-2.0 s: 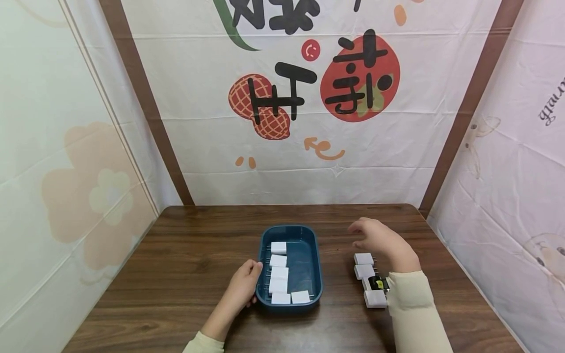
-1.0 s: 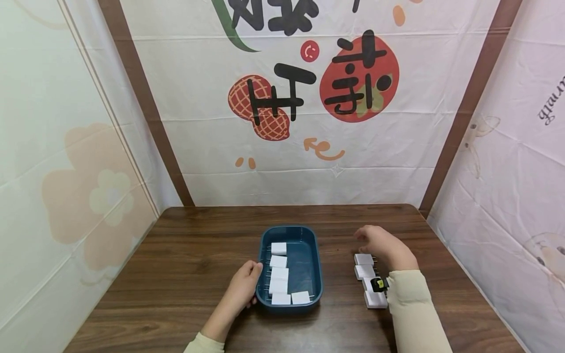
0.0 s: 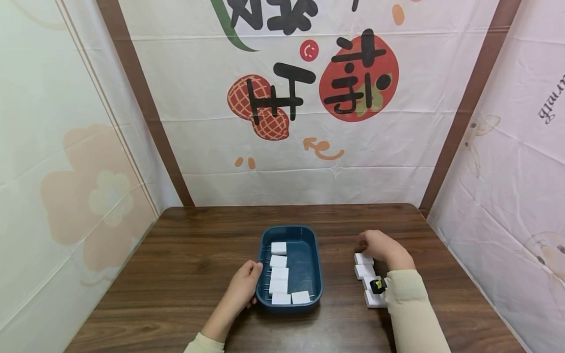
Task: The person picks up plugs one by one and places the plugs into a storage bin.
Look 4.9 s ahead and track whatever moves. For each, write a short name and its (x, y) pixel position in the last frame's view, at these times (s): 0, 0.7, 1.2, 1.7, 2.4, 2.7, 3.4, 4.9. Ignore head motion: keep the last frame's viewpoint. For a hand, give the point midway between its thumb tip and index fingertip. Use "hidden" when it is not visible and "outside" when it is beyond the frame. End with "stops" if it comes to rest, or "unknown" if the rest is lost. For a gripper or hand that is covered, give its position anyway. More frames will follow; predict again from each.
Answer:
white charger plug: (364, 259) (363, 258) (362, 257) (362, 255) (362, 255) (361, 254) (358, 246) (339, 249)
right hand: (349, 248) (352, 256) (350, 255) (351, 256) (349, 255) (349, 253) (347, 246) (327, 249)

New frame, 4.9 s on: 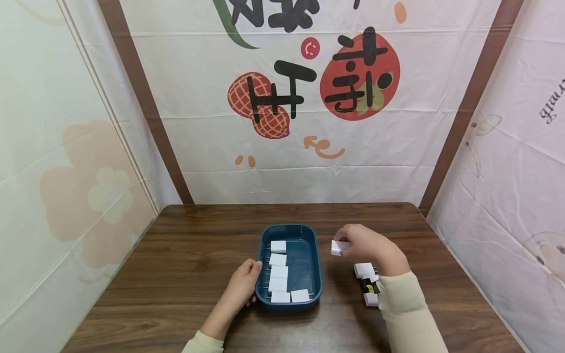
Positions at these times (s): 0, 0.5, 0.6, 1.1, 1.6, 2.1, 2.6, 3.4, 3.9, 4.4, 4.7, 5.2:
white charger plug: (339, 248) (331, 250) (329, 251) (319, 257) (309, 263) (304, 269) (300, 271) (297, 278) (295, 281) stops
right hand: (327, 247) (318, 251) (317, 252) (307, 258) (298, 264) (293, 269) (288, 272) (284, 278) (285, 281) stops

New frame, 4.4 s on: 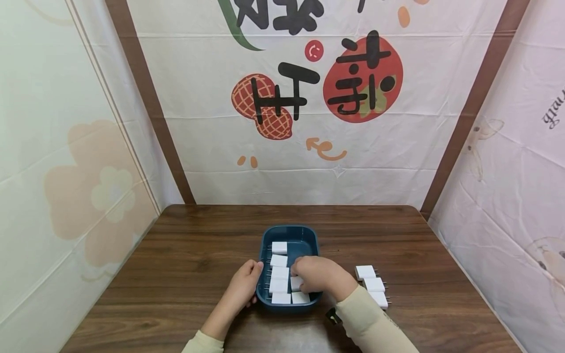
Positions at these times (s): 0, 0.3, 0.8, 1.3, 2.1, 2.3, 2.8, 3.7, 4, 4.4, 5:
right hand: (287, 284) (287, 285) (288, 285) (287, 285) (287, 281) (287, 279) (289, 273) (317, 257) (330, 256) (341, 259) (351, 265)

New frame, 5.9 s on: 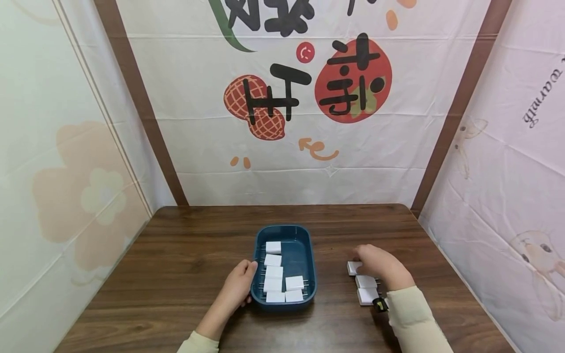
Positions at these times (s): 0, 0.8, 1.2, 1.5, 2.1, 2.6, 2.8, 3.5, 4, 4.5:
white charger plug: (355, 268) (354, 266) (353, 263) (349, 258) (337, 256) (327, 251) (325, 252) (316, 252) (308, 254) (301, 254)
right hand: (343, 266) (343, 265) (342, 262) (337, 258) (325, 256) (313, 252) (312, 253) (303, 253) (295, 254) (288, 255)

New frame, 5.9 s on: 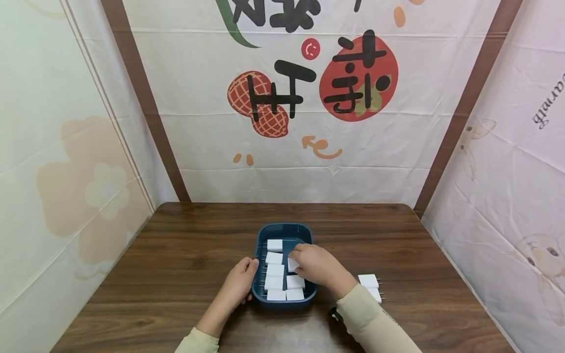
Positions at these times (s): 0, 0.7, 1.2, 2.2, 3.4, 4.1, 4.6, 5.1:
right hand: (281, 264) (281, 266) (281, 267) (281, 268) (284, 265) (303, 258) (326, 262) (343, 270)

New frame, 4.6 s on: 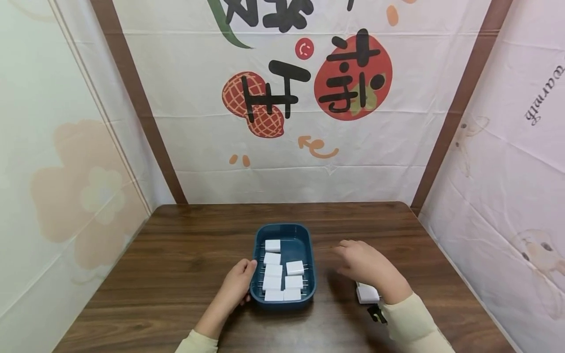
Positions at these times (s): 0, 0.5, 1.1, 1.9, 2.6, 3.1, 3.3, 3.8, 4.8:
white charger plug: (364, 280) (364, 280) (363, 279) (360, 278) (358, 276) (347, 265) (342, 262) (331, 257) (311, 247)
right hand: (323, 261) (340, 270) (354, 275) (349, 277) (347, 275) (335, 266) (330, 264) (319, 257) (299, 247)

